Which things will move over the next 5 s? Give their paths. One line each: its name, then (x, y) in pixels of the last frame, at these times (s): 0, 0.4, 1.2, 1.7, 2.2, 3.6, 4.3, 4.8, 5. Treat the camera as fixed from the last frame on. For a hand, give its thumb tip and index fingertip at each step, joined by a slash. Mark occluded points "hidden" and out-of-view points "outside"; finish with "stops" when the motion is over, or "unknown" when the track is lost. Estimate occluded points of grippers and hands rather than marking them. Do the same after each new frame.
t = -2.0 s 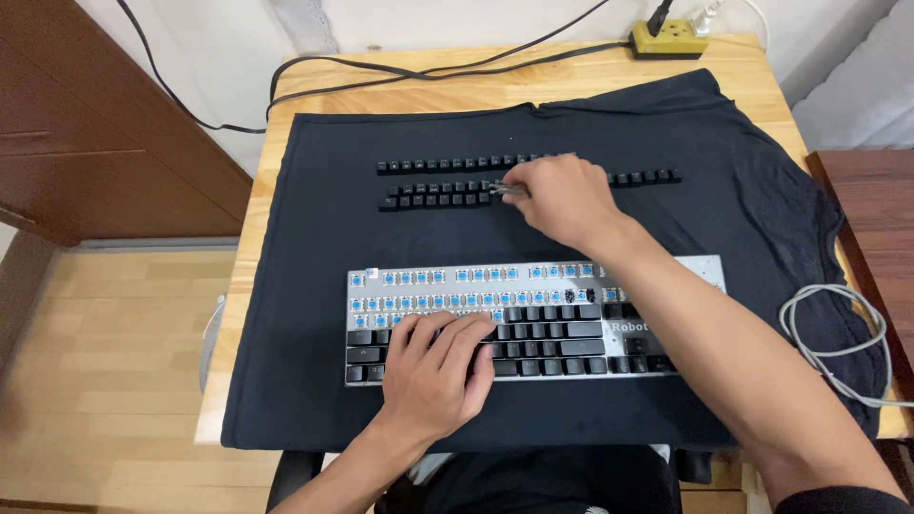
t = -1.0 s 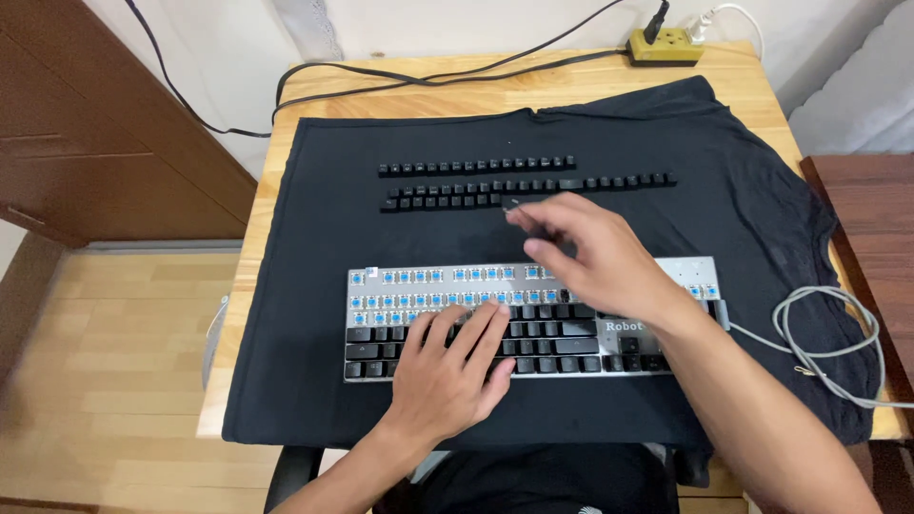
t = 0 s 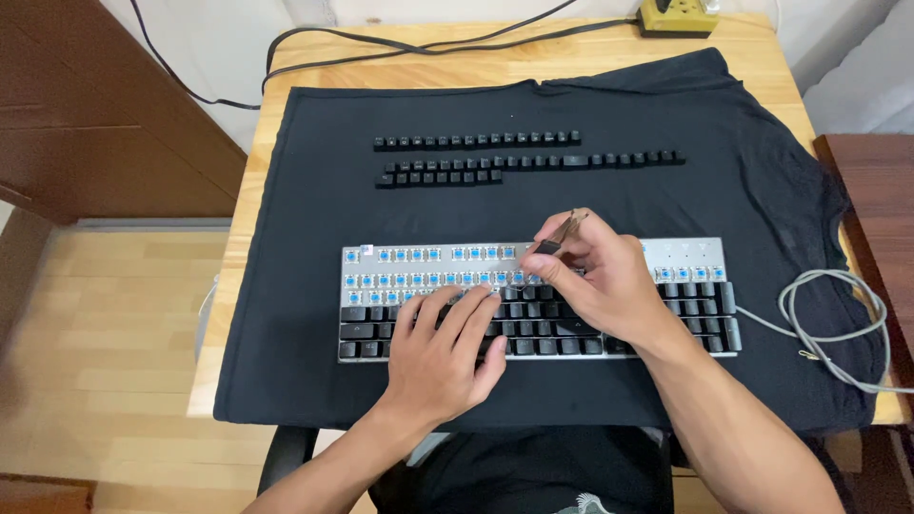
wire keycap puller: (556, 238) (546, 247) (516, 280) (544, 282) (515, 304) (527, 346) (559, 184) (508, 175) (509, 172)
small black keycap: (511, 293) (511, 293) (509, 300) (507, 305) (483, 331) (486, 312) (541, 189) (528, 183) (523, 180)
left hand: (498, 332)/(495, 300) (497, 332)/(496, 299) (500, 331)/(496, 302) (506, 331)/(495, 297) (509, 330)/(486, 320) (480, 312)/(482, 289) (496, 331)/(500, 309) stops
right hand: (529, 263)/(542, 243) (522, 273)/(533, 260) (512, 291)/(526, 290) (522, 293)/(517, 292) (497, 320)/(498, 309) (492, 324)/(489, 302) (541, 196)/(541, 179) (515, 186)/(511, 171) (515, 183)/(513, 171)

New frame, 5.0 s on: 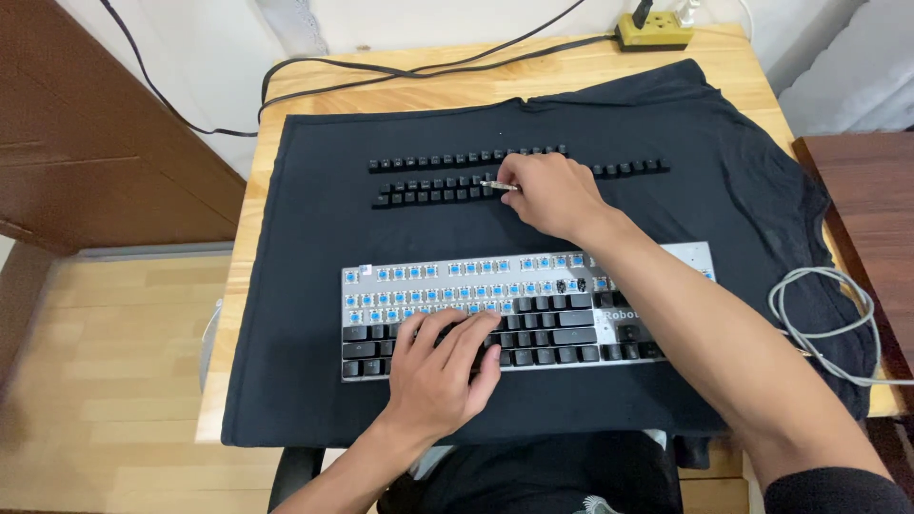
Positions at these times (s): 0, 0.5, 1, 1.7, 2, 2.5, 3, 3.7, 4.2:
wire keycap puller: (501, 186) (505, 175) (569, 242) (558, 256) (545, 271) (521, 302) (530, 303) (554, 309) (539, 305)
small black keycap: (523, 304) (523, 304) (523, 304) (523, 304) (523, 304) hidden hidden (506, 323) (504, 335)
left hand: (493, 342)/(496, 321) (504, 346)/(511, 321) (556, 357)/(532, 300) (538, 348)/(519, 317) (534, 347)/(512, 314) (530, 344)/(509, 309) (530, 344)/(510, 309) (526, 341)/(504, 305) (523, 336)/(507, 327)
right hand: (507, 196)/(505, 184) (509, 202)/(512, 181) (551, 264)/(548, 247) (539, 281)/(558, 280) (528, 292)/(534, 281) (519, 312)/(509, 301) (522, 308)/(517, 298) (529, 322)/(524, 312) (521, 328)/(520, 319)

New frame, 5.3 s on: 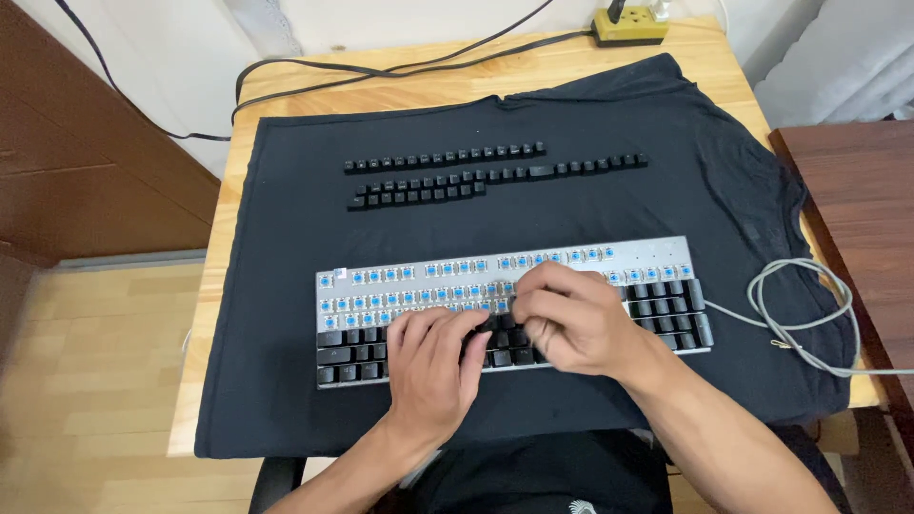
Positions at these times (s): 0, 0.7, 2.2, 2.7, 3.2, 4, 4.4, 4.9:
wire keycap puller: (514, 303) (520, 292) (550, 190) (569, 251) (552, 259) (510, 304) (516, 292) (548, 277)
small black keycap: (493, 323) (495, 294) (490, 187) stops
left hand: (485, 332)/(481, 317) (481, 334)/(476, 310) (508, 360)/(500, 324) (541, 355)/(516, 300) (519, 348)/(503, 301) (519, 346)/(498, 307) (519, 346)/(498, 304) (519, 350)/(489, 293)
right hand: (530, 295)/(520, 317) (500, 309)/(495, 286) (554, 203)/(529, 186) (568, 255)/(572, 234) (542, 266)/(545, 245) (510, 312)/(500, 299) (512, 307)/(513, 286) (526, 283)/(520, 281)

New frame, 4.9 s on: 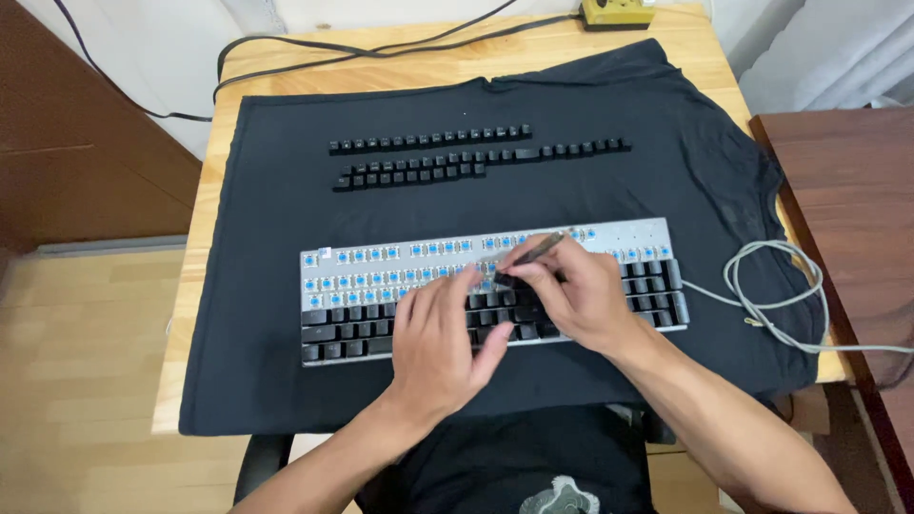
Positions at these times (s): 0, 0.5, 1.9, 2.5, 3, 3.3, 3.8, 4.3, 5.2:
wire keycap puller: (534, 253) (526, 310) (505, 320) (504, 144) (493, 153) (496, 153) (570, 237) (547, 243) (526, 278)
small black keycap: (504, 280) (477, 320) (486, 291) (488, 227) (490, 186) (491, 166) stops
left hand: (505, 324)/(476, 269) (506, 326)/(484, 307) (476, 306)/(475, 275) (497, 324)/(497, 294) (495, 319)/(494, 299) (497, 321)/(498, 303) (552, 331)/(528, 272) (533, 333)/(513, 284) (530, 334)/(504, 281)
right hand: (513, 259)/(507, 257) (505, 309)/(492, 300) (493, 296)/(478, 276) (510, 171)/(509, 152) (499, 173)/(496, 160) (493, 176)/(498, 163) (557, 247)/(542, 235) (539, 259)/(527, 247) (516, 286)/(510, 275)

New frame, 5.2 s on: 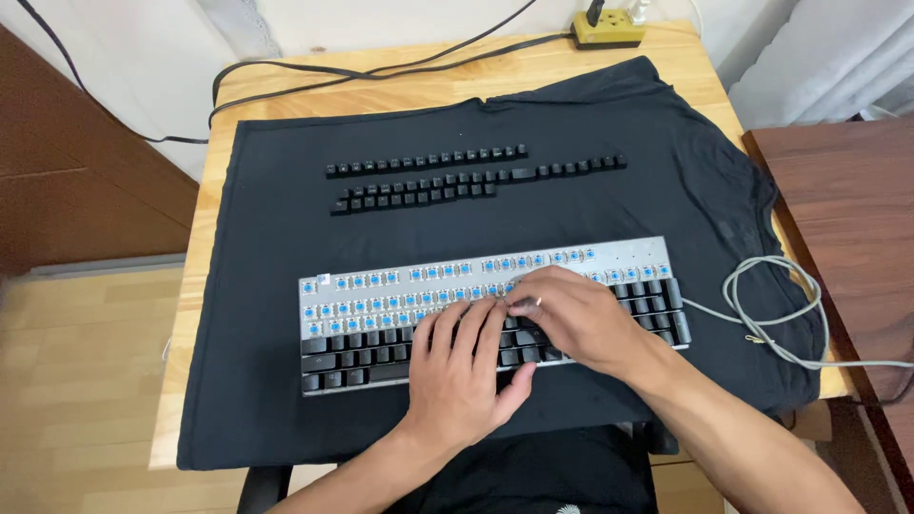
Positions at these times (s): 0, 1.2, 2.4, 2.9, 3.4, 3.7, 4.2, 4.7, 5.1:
wire keycap puller: (524, 304) (538, 330) (531, 363) (540, 319) (500, 185) (495, 188) (496, 188) (573, 178) (606, 276)
small black keycap: hidden (491, 347) (495, 333) (502, 294) hidden hidden hidden (498, 187) (498, 187)
left hand: (530, 359)/(502, 307) (518, 346)/(504, 325) (483, 335)/(491, 309) (500, 348)/(469, 300) (502, 359)/(494, 318) (504, 358)/(497, 319) (502, 360)/(497, 321) (519, 358)/(512, 323) (522, 290)/(526, 281)
right hand: (515, 312)/(508, 300) (513, 342)/(505, 329) (500, 343)/(490, 323) (511, 299)/(494, 280) (511, 195)/(506, 185) (509, 201)/(502, 183) (505, 197)/(498, 185) (591, 199)/(580, 199) (596, 279)/(583, 280)

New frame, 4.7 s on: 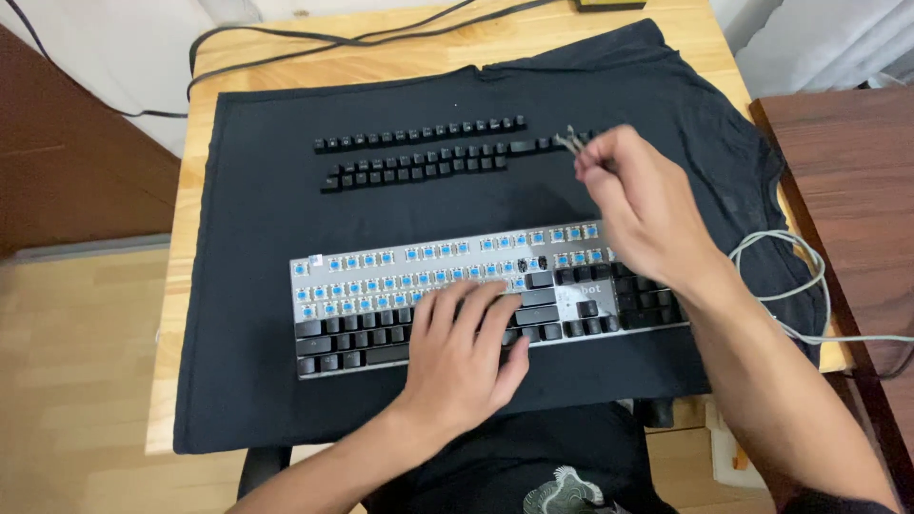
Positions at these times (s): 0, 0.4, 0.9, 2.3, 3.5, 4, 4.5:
wire keycap puller: (580, 148) (614, 251) (555, 290) (569, 260) (514, 152) (516, 147) (592, 204)
wide black keycap: (540, 278) (540, 278) (540, 278) (538, 271) (516, 161) (519, 157) (521, 152)
left hand: (523, 336)/(515, 301) (525, 267)/(529, 258) (531, 286)/(525, 274) (531, 276)/(518, 279) (537, 270)/(524, 240) (537, 273)/(528, 238) (545, 288)/(552, 272)
right hand: (599, 170)/(587, 170) (602, 255)/(589, 256) (562, 295)/(557, 276) (553, 280)/(552, 260) (529, 166)/(525, 151) (526, 172)/(520, 144) (581, 224)/(557, 213)

